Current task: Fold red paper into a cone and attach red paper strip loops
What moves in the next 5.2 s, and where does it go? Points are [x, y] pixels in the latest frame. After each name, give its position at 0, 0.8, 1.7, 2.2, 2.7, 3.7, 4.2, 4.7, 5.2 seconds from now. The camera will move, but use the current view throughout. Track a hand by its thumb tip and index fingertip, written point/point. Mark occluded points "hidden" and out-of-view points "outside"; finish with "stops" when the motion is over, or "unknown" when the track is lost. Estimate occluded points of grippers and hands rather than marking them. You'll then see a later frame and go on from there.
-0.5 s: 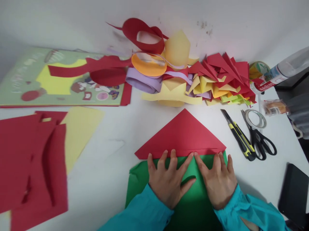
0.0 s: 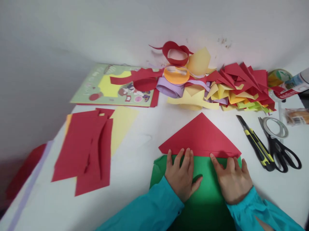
red folded paper triangle: [201, 138] [202, 139] [201, 136] [201, 140] [205, 141] [202, 145] [195, 145] [187, 142] [178, 137]
left hand: [203, 175]/[195, 152] [172, 168]/[169, 151] [199, 159]/[200, 155] [198, 160]/[194, 164] [193, 159]/[187, 163] [179, 159]/[162, 167] [197, 171]/[198, 169] [189, 164]/[190, 164] [179, 158]/[182, 159]
right hand: [221, 163]/[212, 153] [223, 162]/[212, 154] [204, 155]/[202, 156] [203, 162]/[200, 160] [207, 163]/[204, 161] [214, 165]/[209, 162] [204, 173]/[196, 169] [209, 161]/[207, 159] [224, 151]/[221, 148]

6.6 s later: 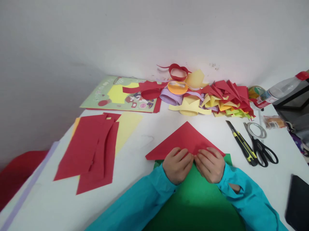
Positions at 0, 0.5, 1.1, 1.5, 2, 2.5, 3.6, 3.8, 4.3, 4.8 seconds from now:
red folded paper triangle: [186, 139] [186, 140] [194, 139] [197, 138] [201, 136] [203, 133] [203, 133] [206, 134] [201, 134] [193, 138]
left hand: [192, 160]/[195, 159] [193, 159]/[194, 159] [189, 156]/[191, 157] [186, 152]/[187, 153] [179, 149]/[181, 148] [173, 145]/[176, 146] [168, 145]/[170, 143] [172, 146]/[168, 139] [165, 141]/[167, 142] [182, 155]/[188, 150]
right hand: [197, 162]/[193, 159] [200, 162]/[194, 158] [208, 159]/[202, 153] [213, 154]/[208, 150] [218, 150]/[212, 145] [223, 147]/[216, 142] [223, 148]/[217, 142] [224, 148]/[218, 143] [219, 150]/[212, 146] [207, 155]/[202, 152]

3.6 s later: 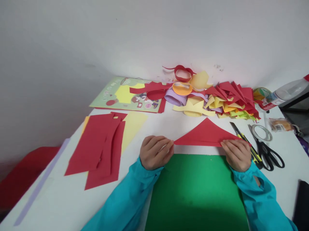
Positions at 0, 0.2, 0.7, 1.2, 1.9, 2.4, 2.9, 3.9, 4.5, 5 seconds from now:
red folded paper triangle: [208, 134] [210, 136] [205, 135] [197, 138] [193, 141] [184, 137] [185, 137] [197, 140] [206, 136] [206, 135]
left hand: [172, 145]/[175, 143] [176, 146]/[173, 139] [170, 141]/[172, 142] [187, 155]/[192, 150] [196, 160]/[198, 159] [185, 152]/[188, 151] [187, 153]/[189, 153] [192, 156]/[194, 157] [178, 147]/[182, 147] [174, 143]/[175, 145]
right hand: [227, 150]/[221, 144] [228, 150]/[222, 145] [223, 152]/[216, 147] [211, 156]/[206, 153] [200, 161]/[197, 160] [213, 153]/[210, 150] [207, 155]/[205, 150] [209, 159]/[204, 155] [219, 152]/[214, 149] [218, 152]/[214, 148]

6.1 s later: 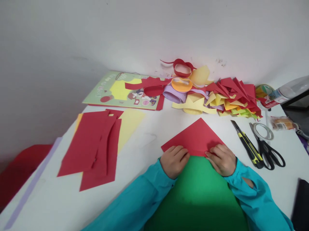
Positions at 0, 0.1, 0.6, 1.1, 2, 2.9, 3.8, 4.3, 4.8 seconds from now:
left hand: [189, 156]/[190, 155] [188, 156]/[190, 154] [185, 151]/[189, 150] [186, 151]/[191, 147] [198, 167]/[194, 151] [193, 167]/[183, 146] [192, 161]/[173, 144] [191, 161]/[188, 143] [191, 161]/[185, 142]
right hand: [207, 157]/[205, 152] [207, 157]/[206, 153] [209, 150]/[209, 152] [208, 148]/[206, 148] [202, 158]/[200, 148] unknown

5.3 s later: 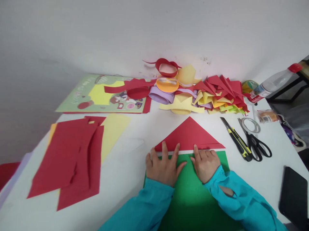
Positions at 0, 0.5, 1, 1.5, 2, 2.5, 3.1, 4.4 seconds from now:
red folded paper triangle: [190, 136] [185, 136] [186, 136] [187, 138] [182, 139] [184, 133] [181, 136] [165, 59]
left hand: [183, 159]/[178, 144] [192, 166]/[192, 148] [188, 165]/[185, 146] [166, 161]/[158, 146] [187, 157]/[187, 153] [181, 145]/[180, 142] [190, 148]/[188, 144] [149, 99]/[165, 110]
right hand: [193, 155]/[195, 146] [192, 156]/[192, 146] [207, 150]/[207, 144] [205, 147]/[209, 147] [202, 146]/[204, 147] [201, 145]/[201, 147] [196, 149]/[197, 153] [214, 96]/[199, 102]

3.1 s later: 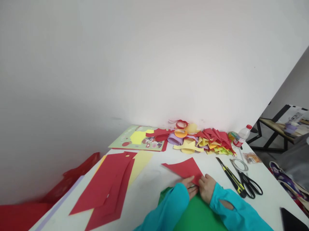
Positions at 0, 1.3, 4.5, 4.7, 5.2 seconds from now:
red folded paper triangle: [187, 169] [191, 128] [196, 158] [194, 160] [197, 162]
left hand: [194, 177]/[192, 176] [188, 137]/[189, 141] [177, 142]/[179, 142] [174, 140]/[176, 146] [178, 141]/[181, 144]
right hand: [199, 183]/[199, 187] [203, 136]/[199, 139] [208, 139]/[200, 142] [208, 138]/[203, 145] [207, 138]/[204, 142]

